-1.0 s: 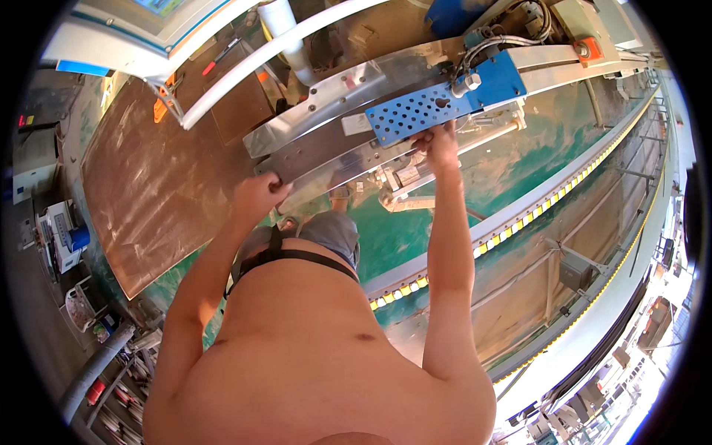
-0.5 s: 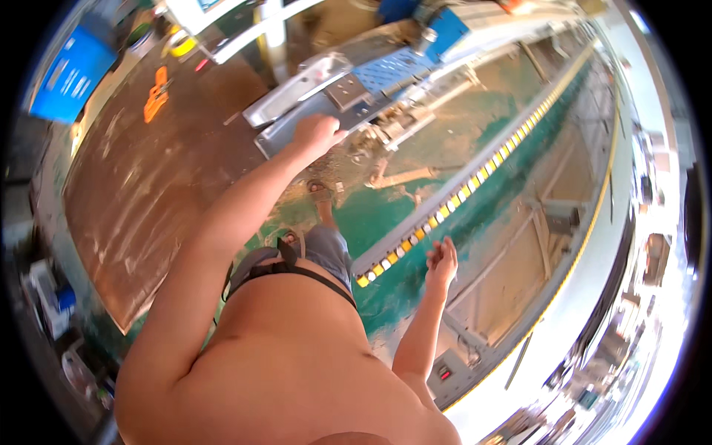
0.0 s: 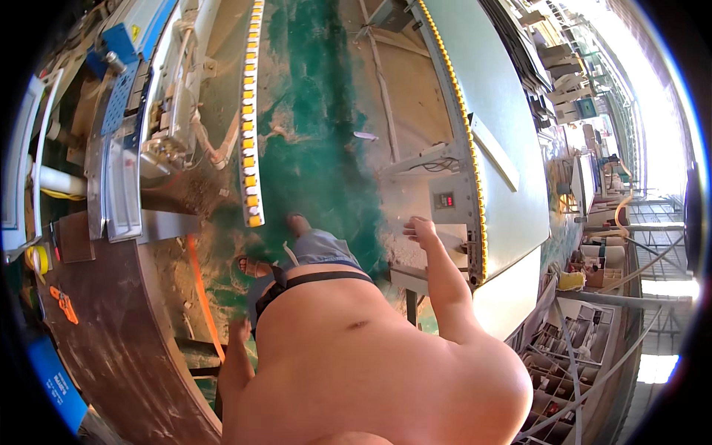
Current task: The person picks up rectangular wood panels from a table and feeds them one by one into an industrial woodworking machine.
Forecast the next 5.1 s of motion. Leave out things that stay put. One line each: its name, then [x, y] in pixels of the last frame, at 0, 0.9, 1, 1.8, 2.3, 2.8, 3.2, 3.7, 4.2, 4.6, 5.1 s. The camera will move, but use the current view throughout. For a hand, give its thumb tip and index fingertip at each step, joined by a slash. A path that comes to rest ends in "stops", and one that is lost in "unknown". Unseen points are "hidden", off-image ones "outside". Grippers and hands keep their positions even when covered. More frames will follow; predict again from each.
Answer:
dark brown wood panel with white label: [494, 151] [491, 220] [491, 222] [269, 234] [134, 276] [100, 233] [94, 183] [106, 143] [109, 128] hidden hidden
left hand: [243, 312]/[244, 323] [285, 268]/[277, 267] [281, 275]/[275, 275] [180, 257]/[190, 237] [169, 334]/[168, 316] [172, 319]/[175, 321] [166, 291]/[167, 299] [151, 223]/[148, 238] [147, 160]/[141, 172] [225, 225]/[226, 235] [232, 337]/[234, 340]
right hand: [413, 220]/[410, 218] [486, 213]/[497, 229] [486, 216]/[496, 231] [326, 215]/[290, 198] [164, 192]/[149, 167] [144, 187]/[154, 156] [148, 153]/[159, 126] [154, 96]/[163, 79] [263, 128]/[260, 124] [377, 284]/[376, 283] [385, 289]/[384, 289]

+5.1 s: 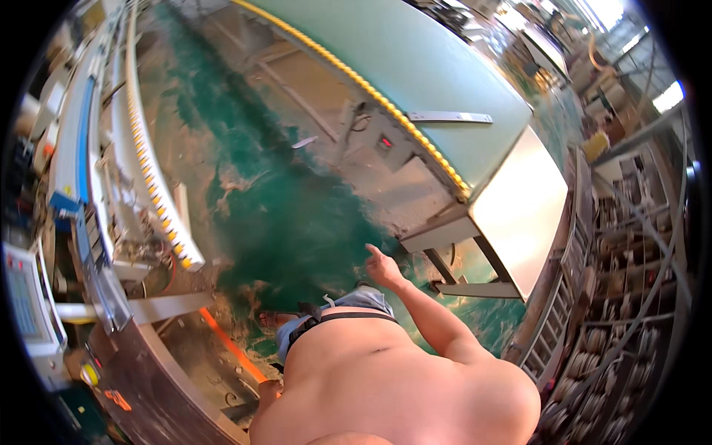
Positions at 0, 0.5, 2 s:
left hand: [271, 376]/[276, 379] [330, 257]/[326, 257] [491, 331]/[489, 326]
right hand: [371, 264]/[373, 265] [464, 312]/[462, 314] [523, 235]/[520, 231]

